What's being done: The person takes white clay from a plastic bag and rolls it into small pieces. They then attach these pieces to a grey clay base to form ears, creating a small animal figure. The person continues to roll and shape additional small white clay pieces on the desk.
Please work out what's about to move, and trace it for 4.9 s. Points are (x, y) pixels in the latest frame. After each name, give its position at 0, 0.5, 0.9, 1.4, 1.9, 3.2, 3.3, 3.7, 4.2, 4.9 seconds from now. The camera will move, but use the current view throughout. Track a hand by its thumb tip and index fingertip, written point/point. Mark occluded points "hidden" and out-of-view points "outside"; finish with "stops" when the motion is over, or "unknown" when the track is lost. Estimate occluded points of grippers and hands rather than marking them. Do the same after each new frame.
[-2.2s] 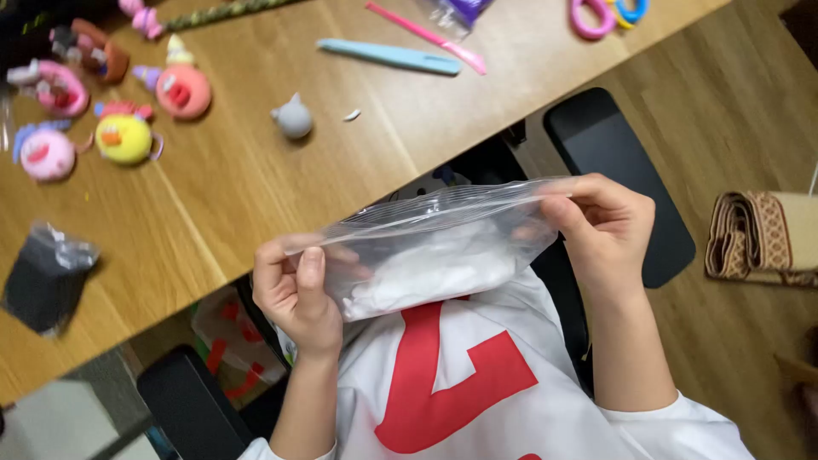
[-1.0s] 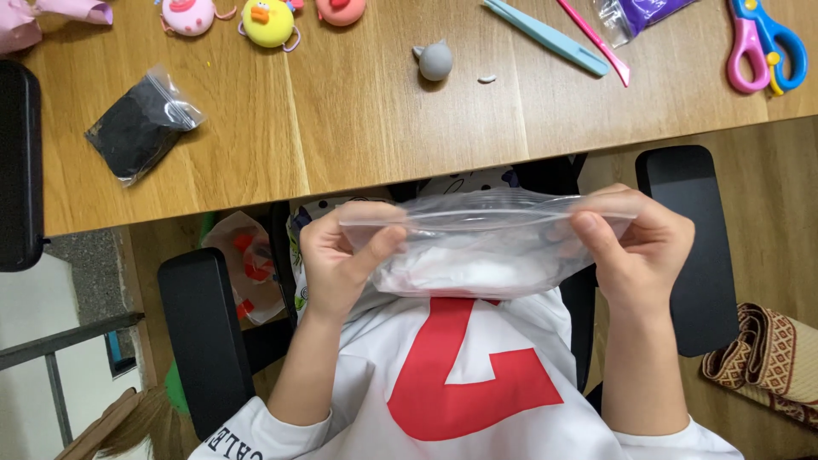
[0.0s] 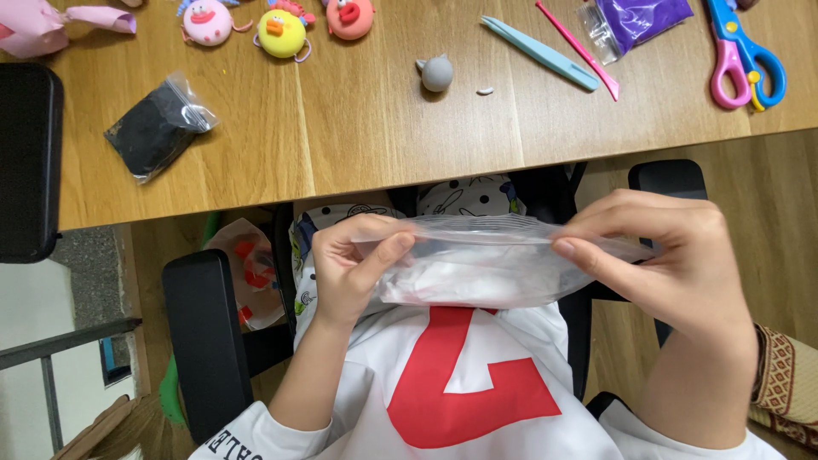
clear zip bag of white clay: (476, 263) (508, 268) (521, 272) (538, 278) (549, 292) (549, 317) (560, 320) (587, 329) (547, 348) (606, 349)
left hand: (407, 235)/(412, 235) (464, 252)/(460, 243) (473, 266)/(467, 252) (495, 266)/(496, 256) (515, 272)/(514, 258) (501, 284)/(496, 283) (498, 299)/(490, 291) (442, 300)/(435, 295) (486, 321)/(473, 310) (573, 282)/(593, 292)
right hand: (558, 243)/(565, 246) (597, 262)/(598, 254) (594, 254)/(621, 258) (616, 255)/(619, 255) (572, 276)/(581, 248) (515, 277)/(559, 286) (539, 292)/(553, 282) (661, 311)/(670, 309) (574, 317)/(579, 327) (629, 341)/(619, 331)

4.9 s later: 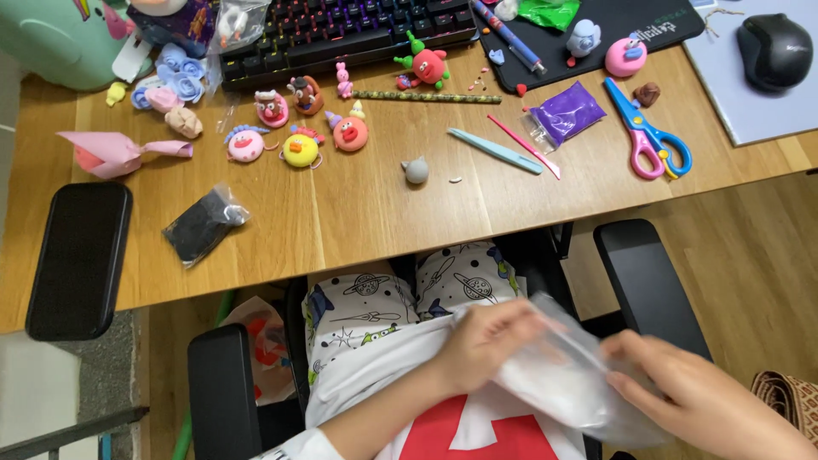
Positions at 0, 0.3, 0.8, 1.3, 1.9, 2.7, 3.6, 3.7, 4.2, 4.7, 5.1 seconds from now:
clear zip bag of white clay: (569, 377) (591, 348) (565, 340) (649, 321) (512, 217) stops
light blue sculpting tool: (496, 151) (496, 151) (496, 151) (496, 151) (496, 151) (496, 151) (496, 151) (496, 151) (496, 151) (523, 124) (533, 126)
small white clay piece: (455, 180) (455, 180) (455, 180) (455, 180) (455, 180) (405, 186) hidden hidden hidden hidden hidden
left hand: (538, 323)/(559, 331) (583, 318)/(599, 315) (520, 330)/(517, 331) (635, 246)/(642, 238) (485, 249)/(492, 244) (392, 176)/(394, 149) (376, 39)/(381, 22) (373, 42)/(377, 31) (356, 40)/(335, 58) (359, 48)/(352, 50) (355, 49)/(335, 74)
right hand: (609, 379)/(601, 372) (610, 342)/(614, 339) (648, 365)/(671, 378) (730, 386)/(733, 350) (531, 215)/(531, 194) (409, 164)/(409, 182) (387, 52)/(396, 87) (394, 50)/(390, 85) (448, 97)/(458, 99) (514, 125)/(510, 110) (525, 123)/(524, 114)

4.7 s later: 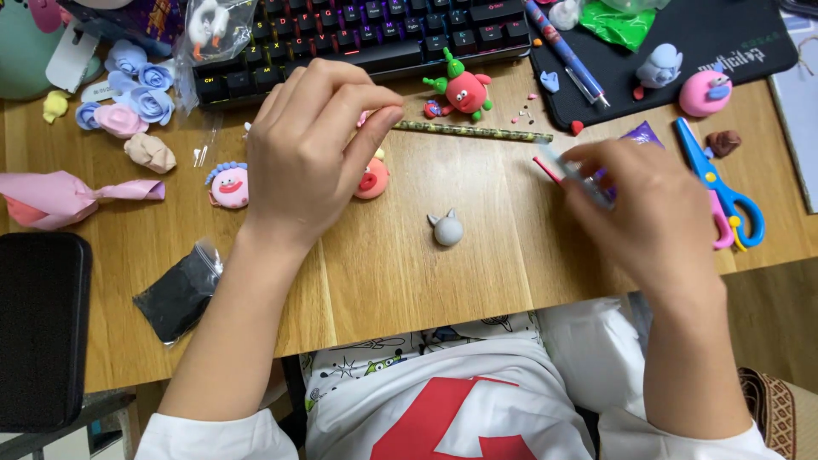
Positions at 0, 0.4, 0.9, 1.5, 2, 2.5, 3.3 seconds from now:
left hand: (396, 102)/(385, 102) (394, 113)/(360, 132) (426, 135)/(419, 123) (415, 134)/(428, 148) (415, 129)/(424, 115) stops
right hand: (573, 184)/(568, 163) (584, 179)/(583, 165) (449, 135)/(447, 127) (428, 133)/(426, 116) (448, 126)/(459, 148) (433, 127)/(429, 125) (442, 123)/(431, 151)

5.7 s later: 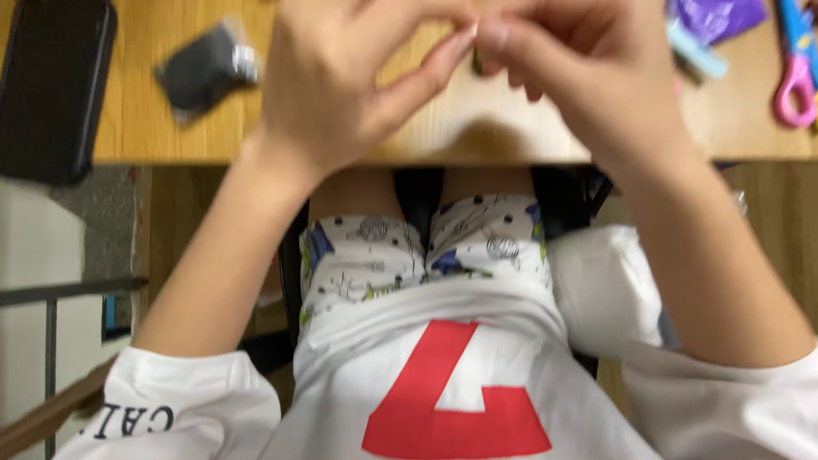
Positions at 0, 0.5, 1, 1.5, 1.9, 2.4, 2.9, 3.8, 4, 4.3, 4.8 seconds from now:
small white clay piece: (473, 29) outside outside (482, 9) (480, 16) (480, 24) (478, 32) outside outside outside outside
left hand: (469, 22)/(459, 27) outside outside outside outside (476, 2)/outside outside/(469, 2) outside outside outside outside
right hand: (485, 35)/(483, 44) outside (498, 15)/(484, 13) (484, 17)/(486, 19) (483, 26)/(483, 26) (482, 33)/(485, 34) (487, 40)/(488, 43) outside outside/(518, 7) outside outside

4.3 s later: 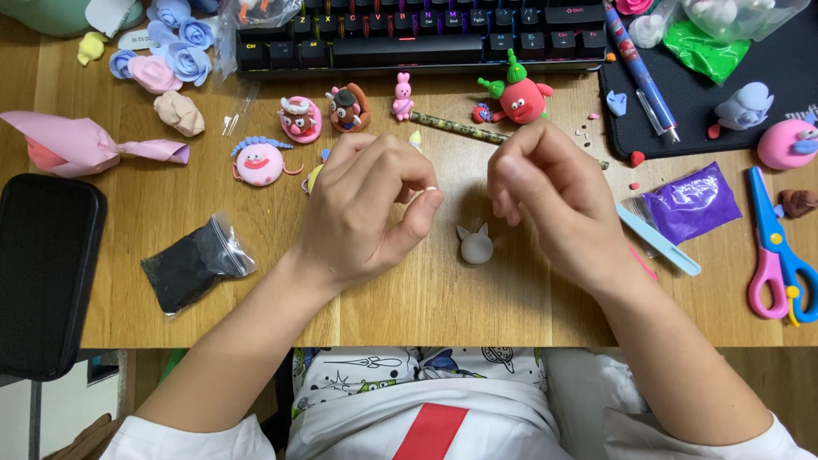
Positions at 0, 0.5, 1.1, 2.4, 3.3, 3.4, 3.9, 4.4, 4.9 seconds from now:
small white clay piece: (431, 189) (452, 184) (454, 187) (455, 186) (448, 188) (431, 186) hidden hidden hidden
left hand: (438, 190)/(425, 188) (449, 183)/(449, 176) (449, 182)/(449, 178) (443, 183)/(448, 187) (448, 188)/(446, 187) (432, 189)/(426, 191) (431, 168)/(447, 166) (428, 176)/(416, 185) (425, 166)/(430, 172)
right hand: (504, 161)/(506, 180) (491, 171)/(471, 175) (474, 191)/(473, 186) (487, 179)/(487, 171) (504, 163)/(506, 174) (520, 153)/(517, 192) (515, 141)/(495, 143) (549, 130)/(534, 181) (509, 147)/(506, 144)

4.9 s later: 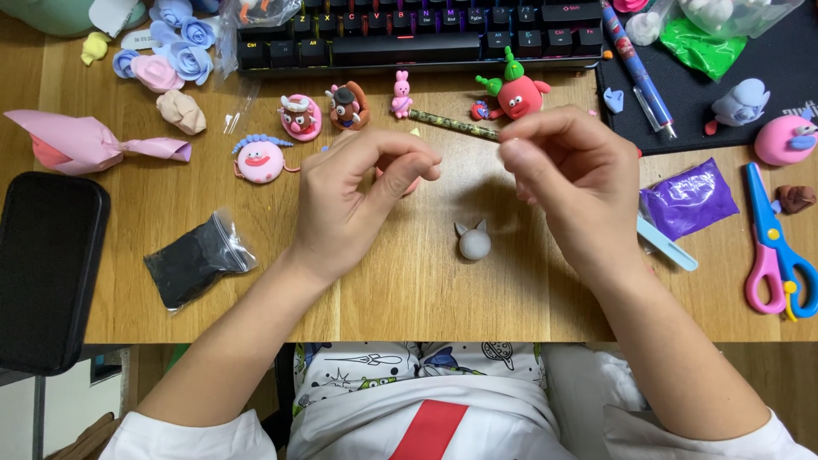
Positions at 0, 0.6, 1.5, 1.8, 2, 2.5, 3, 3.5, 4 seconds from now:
left hand: (424, 161)/(429, 167) (430, 163)/(434, 164) (421, 162)/(419, 182) (412, 149)/(402, 156) (414, 146)/(426, 143) (430, 158)/(427, 162) (426, 155)/(423, 158) (437, 161)/(434, 155) (406, 147)/(404, 155)
right hand: (507, 142)/(505, 140) (519, 136)/(514, 155) (516, 136)/(514, 133) (547, 116)/(541, 147) (546, 117)/(518, 139) (534, 127)/(528, 151) (520, 131)/(528, 136) (523, 127)/(511, 127) (539, 119)/(522, 122)

